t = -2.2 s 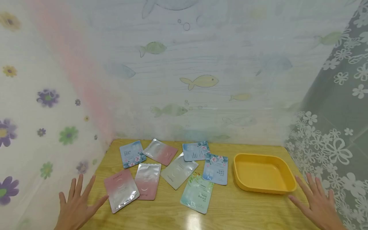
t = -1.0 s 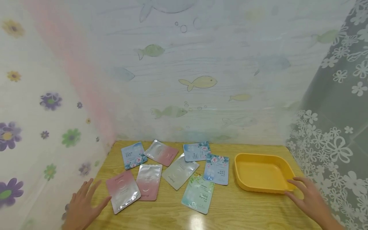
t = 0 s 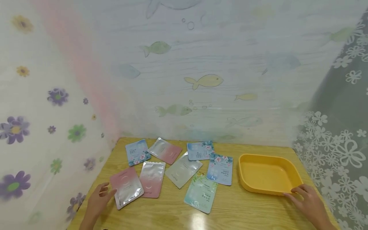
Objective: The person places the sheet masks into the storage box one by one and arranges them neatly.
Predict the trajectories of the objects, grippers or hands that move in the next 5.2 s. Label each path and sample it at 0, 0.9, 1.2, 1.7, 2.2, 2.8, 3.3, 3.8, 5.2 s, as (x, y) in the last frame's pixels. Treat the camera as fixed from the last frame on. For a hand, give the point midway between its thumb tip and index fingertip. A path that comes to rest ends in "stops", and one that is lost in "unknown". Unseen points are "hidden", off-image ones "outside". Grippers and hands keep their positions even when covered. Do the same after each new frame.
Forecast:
pink and silver sheet mask packet: (127, 188) (127, 187) (127, 187) (129, 187) (130, 186) (130, 187) (131, 193) (133, 192) (165, 170)
left hand: (111, 185) (110, 175) (112, 174) (111, 178) (112, 178) (112, 182) (113, 187) (113, 192) (145, 171)

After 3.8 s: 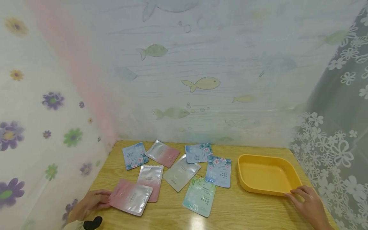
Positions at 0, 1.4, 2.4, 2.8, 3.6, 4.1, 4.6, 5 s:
pink and silver sheet mask packet: (131, 197) (163, 174) (184, 164) (194, 161) (213, 158) (226, 160) (236, 160) (249, 161)
left hand: (111, 197) (142, 175) (165, 170) (174, 164) (193, 161) (206, 161) (217, 161) (228, 160)

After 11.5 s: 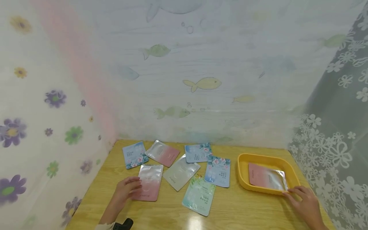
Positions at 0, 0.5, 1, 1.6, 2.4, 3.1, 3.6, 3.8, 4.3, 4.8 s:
left hand: (139, 179) (132, 188) (131, 194) (133, 192) stops

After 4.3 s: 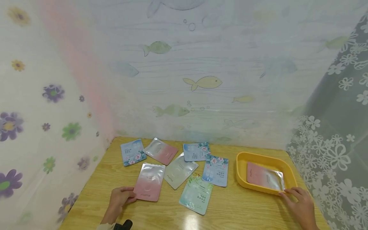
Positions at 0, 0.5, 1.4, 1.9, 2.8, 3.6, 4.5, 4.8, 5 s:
pink and silver sheet mask packet: (149, 182) (150, 181) (161, 170) (172, 170) (192, 166) (212, 162) (231, 162) (237, 162) (240, 163)
left hand: (133, 192) (133, 190) (143, 178) (154, 175) (172, 167) (192, 162) (209, 159) (214, 158) (218, 158)

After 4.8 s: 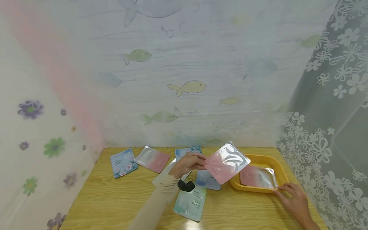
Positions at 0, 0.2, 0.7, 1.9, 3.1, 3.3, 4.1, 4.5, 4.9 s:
pink and silver sheet mask packet: (227, 163) (230, 164) (238, 164) (253, 171) (258, 176) stops
left hand: (205, 160) (209, 160) (218, 159) (237, 160) (244, 163) (245, 162) (231, 163) (221, 166) (209, 164)

